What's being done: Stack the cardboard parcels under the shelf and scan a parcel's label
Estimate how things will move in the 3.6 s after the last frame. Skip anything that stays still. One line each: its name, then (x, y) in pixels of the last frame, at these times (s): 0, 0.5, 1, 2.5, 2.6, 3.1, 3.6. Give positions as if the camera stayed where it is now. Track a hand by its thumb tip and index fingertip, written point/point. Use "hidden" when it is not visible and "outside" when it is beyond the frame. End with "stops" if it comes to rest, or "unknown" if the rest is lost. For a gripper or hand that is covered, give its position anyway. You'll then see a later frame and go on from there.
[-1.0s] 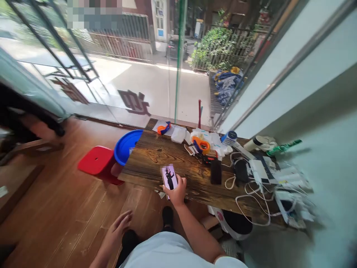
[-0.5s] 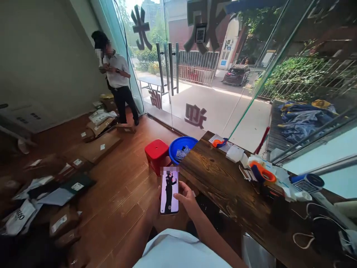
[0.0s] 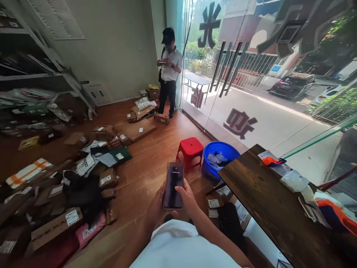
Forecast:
smartphone: (174, 186) (155, 185) (151, 183) hidden (143, 177) (147, 177) (148, 176)
right hand: (176, 186)/(176, 179) (152, 196)/(156, 176) (162, 191)/(161, 176) (147, 188)/(144, 173) (146, 190)/(141, 177) (152, 177)/(150, 171) (153, 180)/(151, 171)

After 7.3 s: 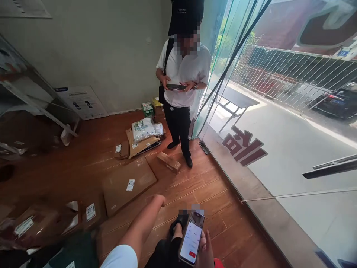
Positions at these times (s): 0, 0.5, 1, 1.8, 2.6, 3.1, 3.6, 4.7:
smartphone: hidden (200, 182) (194, 186) (201, 189) (197, 187) (191, 182) (187, 186) (181, 182)
small cardboard box with white label and red stamp: (167, 164) (167, 164) (170, 165) (185, 178) (183, 185) (183, 174) stops

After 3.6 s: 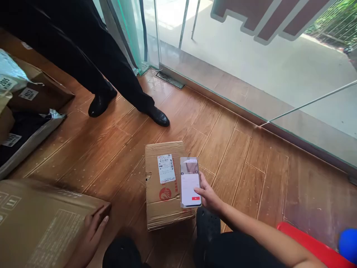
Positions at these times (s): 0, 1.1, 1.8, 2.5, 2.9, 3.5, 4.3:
smartphone: (190, 182) (165, 194) (165, 191) (165, 190) (165, 189) (164, 189) (169, 179)
left hand: (105, 217)/(110, 205) (117, 214)/(119, 207) stops
right hand: (194, 190)/(192, 171) (170, 201)/(168, 180) (169, 211)/(169, 178) (165, 214)/(168, 175) (165, 214)/(168, 176) (165, 213)/(169, 174) (171, 194)/(175, 167)

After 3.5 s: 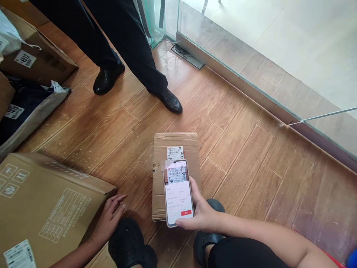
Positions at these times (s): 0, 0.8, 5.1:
smartphone: (178, 193) (184, 180) hidden
right hand: (180, 226)/(183, 174) (187, 202)/(189, 165) unknown

